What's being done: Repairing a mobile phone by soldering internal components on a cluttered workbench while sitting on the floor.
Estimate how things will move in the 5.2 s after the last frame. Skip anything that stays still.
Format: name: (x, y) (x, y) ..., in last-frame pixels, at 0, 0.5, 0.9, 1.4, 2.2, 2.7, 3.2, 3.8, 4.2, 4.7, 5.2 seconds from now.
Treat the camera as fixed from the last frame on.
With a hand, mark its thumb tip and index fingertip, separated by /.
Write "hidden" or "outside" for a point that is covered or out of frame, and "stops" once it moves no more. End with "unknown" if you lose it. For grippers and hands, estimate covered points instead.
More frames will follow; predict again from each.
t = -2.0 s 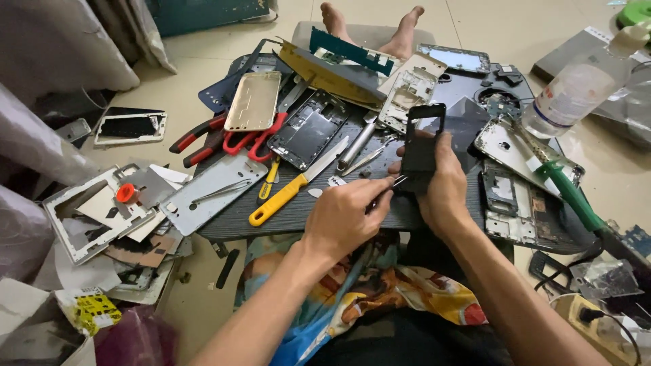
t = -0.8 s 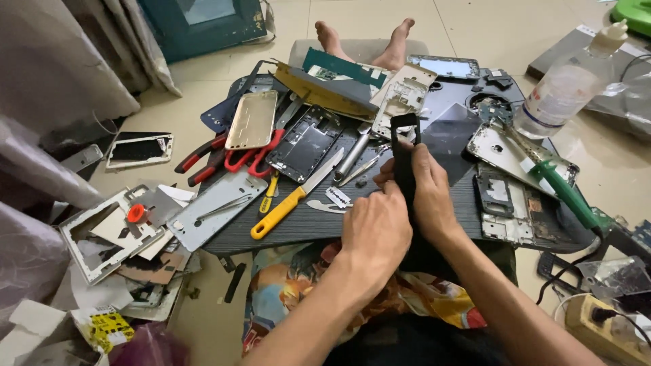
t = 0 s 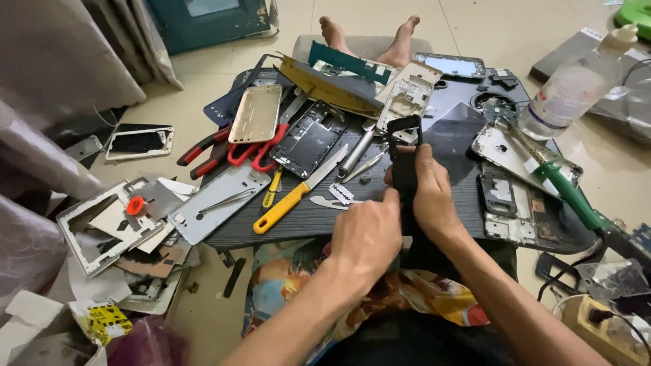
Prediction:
black phone frame: (405, 163) (404, 155) (405, 159) (409, 158) (414, 156) (411, 157) (415, 156) (418, 155) (417, 155) (419, 153) (420, 149)
left hand: (388, 214)/(387, 203) (394, 187)/(390, 202) (388, 195)/(384, 209) (398, 201)/(389, 203) (395, 204)/(390, 196) (395, 205)/(385, 202) (393, 203)/(386, 200) (393, 198)/(382, 199) (398, 199)/(387, 199) (400, 199)/(399, 209) (411, 205)/(416, 219)
right hand: (427, 142)/(388, 156) (429, 148)/(394, 145) (428, 141)/(394, 146) (434, 140)/(398, 148) (442, 136)/(396, 164) (436, 142)/(398, 156) (439, 137)/(394, 160) (442, 137)/(402, 160) (438, 135)/(393, 162) (442, 142)/(408, 142) (443, 138)/(410, 143)

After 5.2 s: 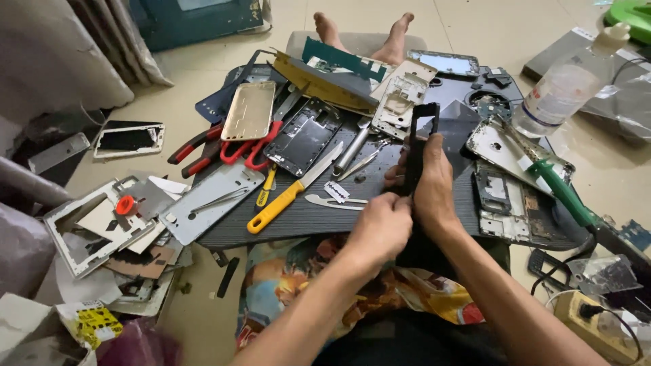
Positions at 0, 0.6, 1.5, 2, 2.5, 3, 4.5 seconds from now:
black phone frame: (418, 148) (420, 154) (423, 153) (415, 156) (394, 154) (398, 153) (413, 173)
curved metal tweezers: (397, 190) (397, 189) (404, 189) (388, 179) hidden hidden (381, 170)
left hand: (410, 204)/(414, 218) (396, 194)/(396, 208) (404, 195)/(403, 206) (390, 179)/(394, 196) (381, 175)/(385, 188) (385, 178)/(391, 189) (383, 176)/(386, 198)
right hand: (441, 138)/(408, 143) (448, 138)/(408, 148) (447, 141)/(407, 148) (423, 139)/(409, 142) (398, 148)/(392, 159) (403, 144)/(390, 152) (416, 148)/(409, 140)

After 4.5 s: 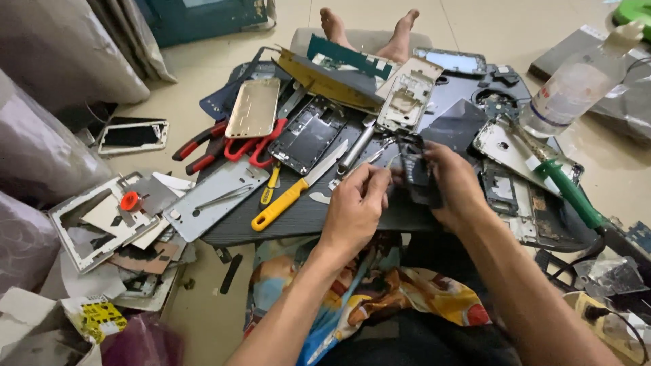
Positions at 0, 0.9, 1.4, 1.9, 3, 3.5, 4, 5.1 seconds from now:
black phone frame: (418, 171) (416, 171) (406, 172) (395, 168) (404, 163) (403, 168) (401, 167) (421, 162)
right hand: (422, 145)/(414, 137) (416, 147)/(407, 134) (409, 146)/(398, 135) (406, 144)/(396, 129) (410, 145)/(400, 133) (407, 150)/(397, 137) (407, 149)/(400, 137) (420, 150)/(432, 122)

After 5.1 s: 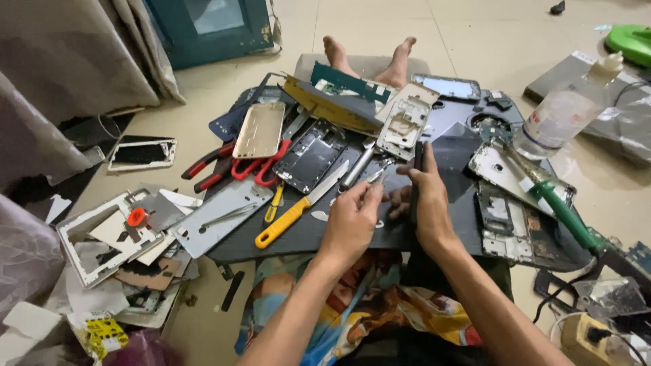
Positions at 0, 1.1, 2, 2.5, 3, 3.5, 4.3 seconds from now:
curved metal tweezers: (378, 178) (387, 184) (386, 182) (390, 183) (390, 182) (390, 185) (394, 189)
left hand: (378, 187)/(388, 203) (388, 189)/(390, 203) (385, 188)/(389, 203) (390, 189)/(390, 204) (391, 189)/(392, 203) (388, 189)/(392, 203) (394, 194)/(394, 215)
right hand: (416, 170)/(428, 142) (395, 189)/(414, 138) (400, 190)/(419, 141) (400, 184)/(420, 139) (397, 184)/(417, 137) (396, 190)/(418, 138) (409, 158)/(404, 147)

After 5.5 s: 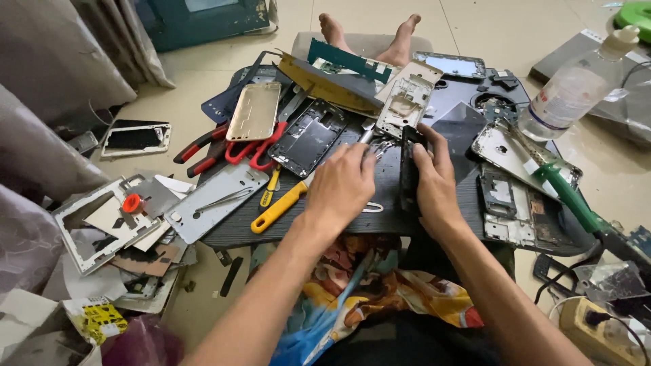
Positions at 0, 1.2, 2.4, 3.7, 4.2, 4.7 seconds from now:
black phone frame: (409, 170) (409, 170) (410, 165) (428, 166) (415, 178) (426, 177)
flat curved metal pry tool: (370, 207) (370, 209) (344, 194) (391, 164) (407, 172) (414, 180)
double-edge razor blade: hidden (358, 184) (401, 174) stops
left hand: (370, 156)/(369, 155) (376, 217)/(365, 204) (338, 214)/(321, 208) (383, 177)/(390, 169) (403, 174)/(396, 190) (421, 191)/(403, 206)
right hand: (420, 143)/(422, 120) (420, 145)/(425, 124) (383, 165)/(418, 126) (434, 136)/(432, 121) (415, 144)/(406, 136) (424, 137)/(414, 140)

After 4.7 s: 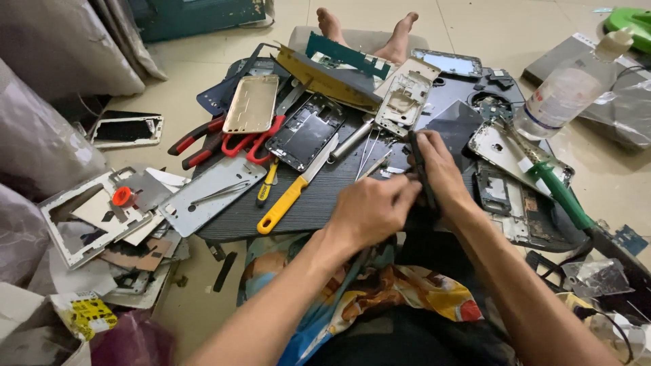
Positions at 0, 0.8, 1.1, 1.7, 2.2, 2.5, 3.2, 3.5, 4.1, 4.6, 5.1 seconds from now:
black phone frame: (422, 175) (412, 184) (412, 183) (408, 185) (405, 192) (399, 198) (404, 205) (404, 200) stops
flat curved metal pry tool: (411, 178) (408, 170) (410, 168) (398, 162) (389, 152) (378, 163) (381, 172) (384, 179) stops
left hand: (418, 188)/(400, 204) (408, 171)/(393, 194) (408, 170)/(392, 193) (392, 162)/(391, 183) (384, 154)/(382, 173) (377, 169)/(371, 184) (380, 177)/(367, 185) (382, 188)/(371, 193) (383, 180)/(371, 188) (381, 181)/(373, 192) (381, 180)/(378, 201)
right hand: (420, 135)/(410, 138) (409, 141)/(400, 143) (408, 142)/(398, 138) (407, 163)/(413, 136) (402, 161)/(404, 138) (398, 167)/(396, 146) (399, 158)/(404, 153) (396, 159)/(400, 155) (397, 157)/(399, 152) (390, 164)/(394, 159) (395, 158)/(398, 154)

